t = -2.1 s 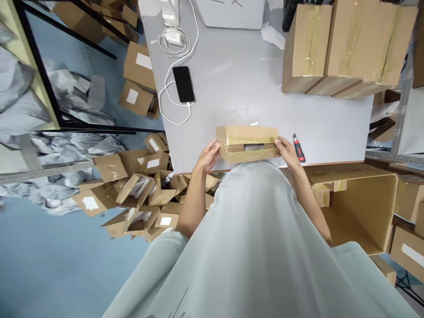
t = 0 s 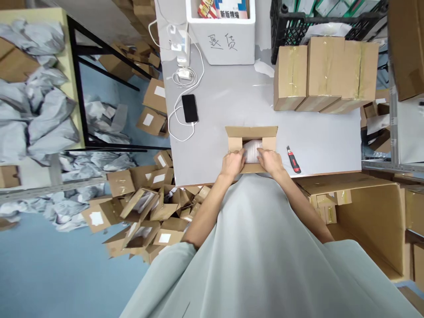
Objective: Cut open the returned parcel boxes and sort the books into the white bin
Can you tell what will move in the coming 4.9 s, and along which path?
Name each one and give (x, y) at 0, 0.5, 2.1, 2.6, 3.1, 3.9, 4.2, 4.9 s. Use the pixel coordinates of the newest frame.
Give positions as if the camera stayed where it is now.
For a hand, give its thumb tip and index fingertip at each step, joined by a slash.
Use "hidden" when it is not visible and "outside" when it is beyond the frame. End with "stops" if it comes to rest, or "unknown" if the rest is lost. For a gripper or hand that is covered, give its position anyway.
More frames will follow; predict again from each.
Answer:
small pink picture book: hidden hidden hidden hidden (260, 156) (288, 154) (300, 154) (287, 158)
translucent white wrapping bag: (252, 151) (252, 151) (259, 149) (265, 151) (256, 150) (246, 148) (261, 148) hidden
left hand: (244, 158)/(246, 151) (227, 157)/(230, 149) (265, 153)/(253, 145) (262, 150)/(262, 148) (247, 148)/(245, 153) (234, 153)/(235, 152) (253, 159)/(261, 159) unknown
right hand: (258, 156)/(256, 151) (280, 158)/(277, 147) (267, 160)/(266, 154) (268, 160)/(266, 152) (281, 152)/(276, 147) (296, 156)/(295, 156) (308, 157)/(307, 157) (295, 159)/(294, 158)

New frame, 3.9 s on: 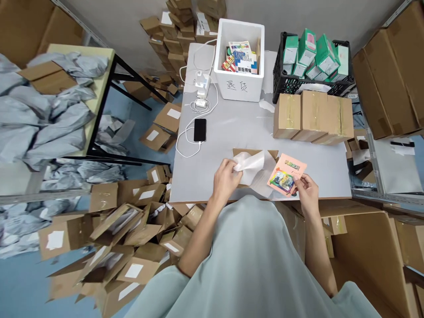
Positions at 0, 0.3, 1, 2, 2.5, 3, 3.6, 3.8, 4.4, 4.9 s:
small pink picture book: (287, 175) (297, 175) (286, 178) (251, 173) (255, 172) (253, 166) (249, 175) (249, 174) (254, 171) (248, 176)
translucent white wrapping bag: (252, 167) (262, 169) hidden hidden (266, 163) stops
left hand: (239, 171)/(240, 170) (254, 179)/(261, 179) unknown
right hand: (294, 176)/(293, 177) (304, 178)/(303, 178) (293, 179)/(292, 179) (262, 177)/(260, 167) (262, 176)/(262, 171) (251, 183)/(247, 176) (258, 177)/(259, 175) (257, 177)/(259, 175) (252, 180)/(252, 177) (259, 177)/(262, 172)

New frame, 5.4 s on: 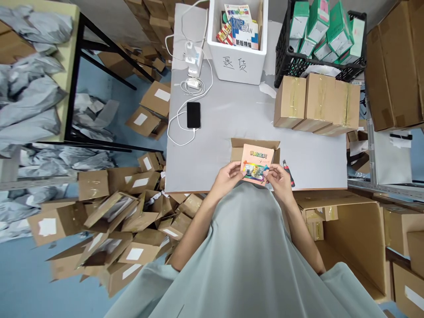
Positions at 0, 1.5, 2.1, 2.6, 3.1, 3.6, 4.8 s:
small pink picture book: (256, 164) (254, 171) (253, 161) (257, 162) (252, 158) (252, 152) (245, 148)
left hand: (250, 172)/(247, 166) (243, 169)/(243, 171) (246, 174)/(241, 166) (245, 182)/(245, 176) (223, 181)/(226, 174) (220, 190)/(222, 185) (235, 153)/(235, 148)
right hand: (263, 172)/(265, 170) (266, 172)/(264, 174) (262, 174)/(263, 165) (250, 177)/(250, 181) (242, 178)/(247, 167) (222, 182)/(227, 184) (255, 154)/(252, 148)

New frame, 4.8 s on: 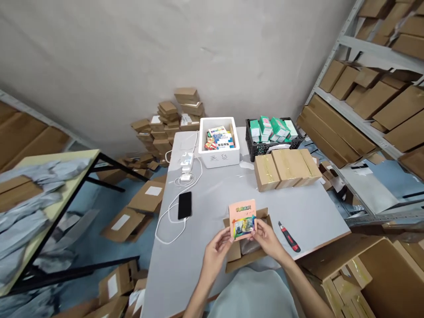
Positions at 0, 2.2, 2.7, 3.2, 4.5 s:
small taped cardboard box: (249, 243) (250, 253) (198, 306) outside hidden
small pink picture book: (242, 220) (224, 131) stops
translucent white wrapping bag: (250, 246) (249, 248) outside hidden hidden
left hand: (233, 237)/(233, 228) (221, 276)/(225, 270) outside unknown
right hand: (251, 230)/(247, 224) (269, 239)/(267, 237) (218, 285)/(216, 278) outside (258, 265)/(256, 261)

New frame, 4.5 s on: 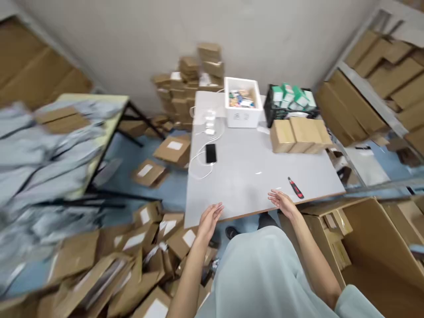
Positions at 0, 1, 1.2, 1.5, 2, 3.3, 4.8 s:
small taped cardboard box: (319, 135) (319, 135) (318, 133) (315, 135) (312, 135) (319, 171) (265, 173)
left hand: (220, 204)/(217, 206) (304, 164)/(296, 168) (300, 158)/(293, 162) (311, 148)/(303, 151) (314, 153)/(306, 157) (306, 164)/(300, 160) (247, 186)/(245, 184)
right hand: (275, 191)/(272, 191) (317, 155)/(316, 155) (315, 145)/(323, 143) (311, 140)/(323, 139) (306, 142)/(320, 142) (331, 186)/(337, 185) (292, 179)/(294, 179)

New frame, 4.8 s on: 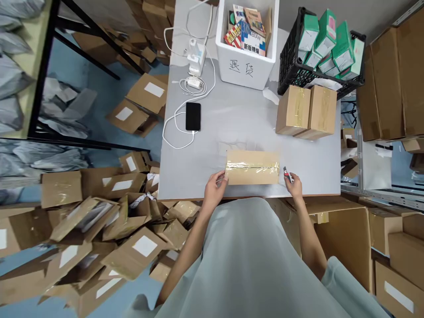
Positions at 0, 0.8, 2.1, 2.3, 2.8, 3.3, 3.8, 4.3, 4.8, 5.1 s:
small taped cardboard box: (252, 167) (253, 168) (273, 175) (273, 175) (273, 175) (279, 176) stops
red and black utility knife: (289, 178) (283, 172) (284, 212) (290, 211) (295, 197) (297, 174) (279, 176) (270, 176) (269, 177) (278, 175)
left hand: (226, 177)/(225, 172) (228, 170)/(227, 166) (269, 207)/(256, 219) (277, 205)/(262, 213) (266, 197)/(258, 205) (274, 182)/(255, 157) (268, 184)/(259, 162) stops
right hand: (284, 175)/(287, 173) (282, 168)/(281, 171) (280, 222)/(288, 216) (286, 222)/(294, 216) (287, 202)/(293, 203) (292, 176)/(295, 176) (274, 179)/(277, 175) (267, 176)/(270, 173) (269, 176)/(268, 174) (276, 175)/(275, 175)

